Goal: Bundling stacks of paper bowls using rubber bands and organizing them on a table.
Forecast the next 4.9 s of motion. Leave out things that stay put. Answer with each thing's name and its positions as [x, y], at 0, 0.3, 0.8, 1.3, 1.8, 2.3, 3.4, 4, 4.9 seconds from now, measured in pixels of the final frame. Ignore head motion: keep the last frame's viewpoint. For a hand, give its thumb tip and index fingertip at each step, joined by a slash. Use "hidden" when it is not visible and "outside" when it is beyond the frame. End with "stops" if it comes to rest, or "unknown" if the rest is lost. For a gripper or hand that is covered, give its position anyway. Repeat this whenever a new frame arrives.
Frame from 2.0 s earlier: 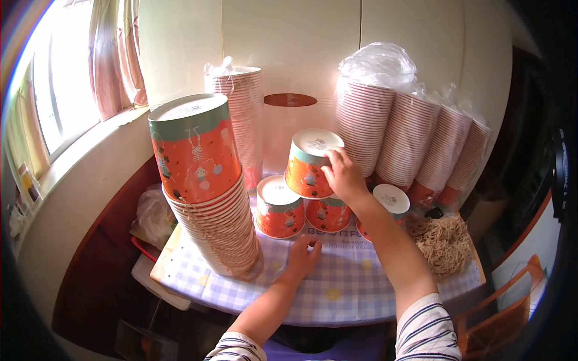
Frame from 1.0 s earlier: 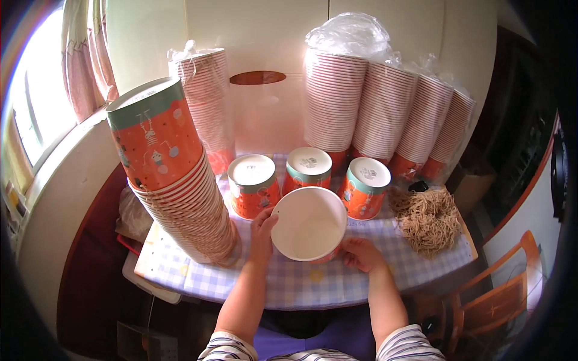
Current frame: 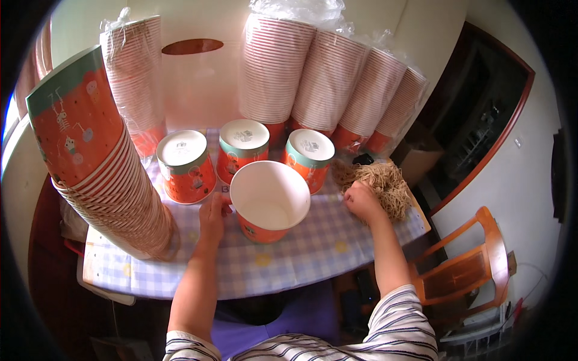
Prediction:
strand of tan twine: hidden hidden [389, 156] [415, 133] [309, 190] [300, 169] [287, 179] stops
left hand: [215, 192]/[232, 202] [217, 192]/[232, 202] [218, 192]/[233, 202] [220, 194]/[233, 204] [213, 195]/[224, 196] [279, 168]/[280, 173] [282, 186]/[282, 182] [280, 186]/[281, 178] [283, 183]/[281, 175]
right hand: [348, 200]/[347, 199] [349, 207]/[348, 207] [393, 133]/[392, 138] [425, 62]/[419, 63] [297, 192]/[295, 186] [307, 174]/[310, 165] [295, 183]/[299, 175] [297, 186]/[299, 177] [296, 180]/[302, 173]

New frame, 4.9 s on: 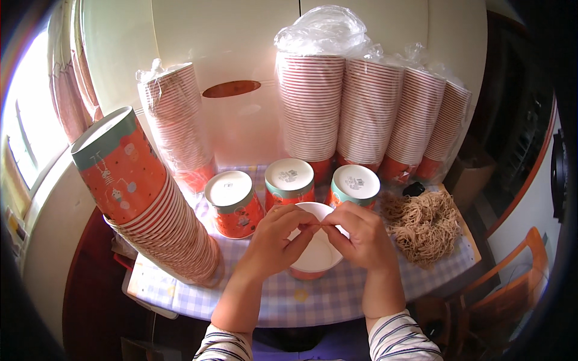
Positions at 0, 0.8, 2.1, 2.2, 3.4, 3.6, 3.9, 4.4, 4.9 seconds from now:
strand of tan twine: [320, 225] [312, 206] hidden hidden hidden hidden hidden hidden hidden
left hand: [315, 229]/[312, 222] [269, 215]/[274, 218] [277, 245]/[275, 249] stops
right hand: [326, 227]/[331, 221] [348, 210]/[349, 209] [343, 231]/[345, 225] stops

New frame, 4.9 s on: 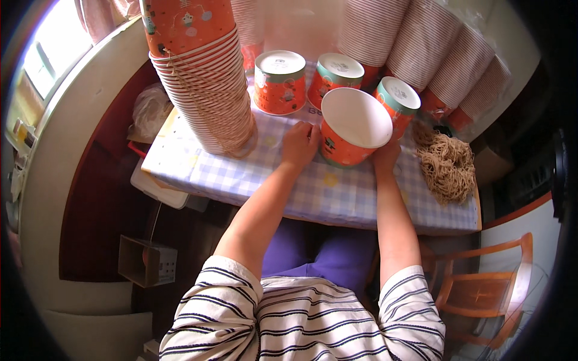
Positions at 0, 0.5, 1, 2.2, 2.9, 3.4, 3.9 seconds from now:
strand of tan twine: hidden hidden hidden hidden [363, 166] [331, 178] [344, 165]
left hand: [316, 125]/[310, 132] [315, 126]/[311, 132] [315, 125]/[311, 132] [303, 124]/[308, 132] [307, 144]/[309, 148] [327, 179]/[329, 178] [339, 167]/[341, 161]
right hand: [377, 133]/[380, 129] [374, 132]/[378, 128] [374, 133]/[377, 129] [386, 135]/[387, 134] [369, 169]/[373, 164] [337, 182]/[338, 176] [351, 167]/[355, 161]

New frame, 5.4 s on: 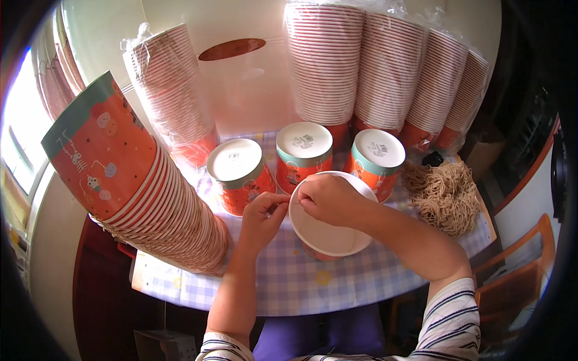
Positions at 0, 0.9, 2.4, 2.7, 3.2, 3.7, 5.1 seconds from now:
strand of tan twine: [293, 202] [307, 205] [306, 246] [310, 248] [312, 251] [308, 259] [309, 272]
left hand: [286, 205]/[289, 199] [283, 207]/[286, 208] [303, 250]/[304, 251] [308, 251]/[309, 253] [311, 249]/[312, 253] [310, 239]/[310, 242] [305, 240]/[304, 244]
right hand: [307, 199]/[308, 199] [327, 208]/[323, 195] [309, 259]/[311, 251] [309, 254]/[314, 248] [316, 250]/[317, 245] [366, 334]/[358, 332] [400, 322]/[419, 315]

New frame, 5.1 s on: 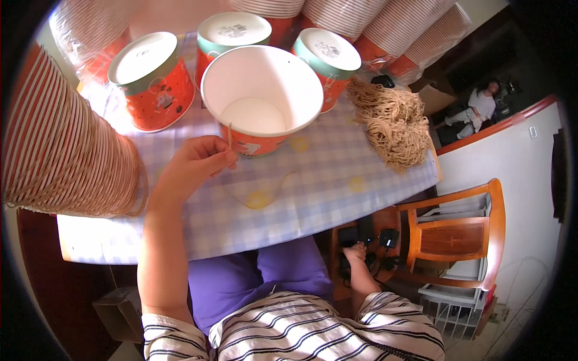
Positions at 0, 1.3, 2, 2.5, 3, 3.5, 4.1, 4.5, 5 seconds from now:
strand of tan twine: [242, 197] [243, 198] [242, 200] [245, 199] [241, 164] [243, 162] [242, 158] [235, 165] [228, 160]
left hand: [234, 152]/[232, 158] [233, 153]/[232, 157] [234, 149]/[232, 153] [243, 163]/[243, 164] [247, 172]/[247, 173] [250, 171]/[250, 168] [239, 169]/[231, 160] [228, 164]/[231, 145] [219, 155]/[221, 144]
right hand: [342, 248]/[361, 242] [384, 213]/[390, 219] [448, 165]/[456, 168] [271, 145]/[270, 141] [253, 163]/[252, 152] [248, 164]/[250, 153] [257, 162]/[259, 156] [246, 173]/[246, 165] [241, 175]/[238, 167]

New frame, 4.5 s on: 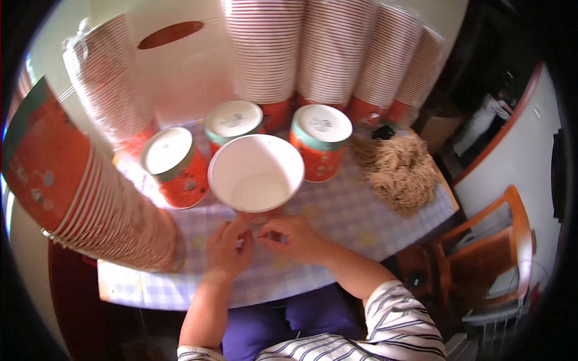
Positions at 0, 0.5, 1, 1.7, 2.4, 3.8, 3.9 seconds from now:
strand of tan twine: [253, 235] [247, 230] stops
left hand: [248, 234]/[248, 220] [241, 227]/[241, 218] [238, 225]/[236, 222] [240, 223]/[238, 219] [245, 226]/[242, 224] [249, 232]/[248, 227] [250, 232]/[248, 227]
right hand: [262, 240]/[262, 234] [259, 242]/[256, 235] [258, 238]/[256, 231] [257, 230]/[259, 225] stops

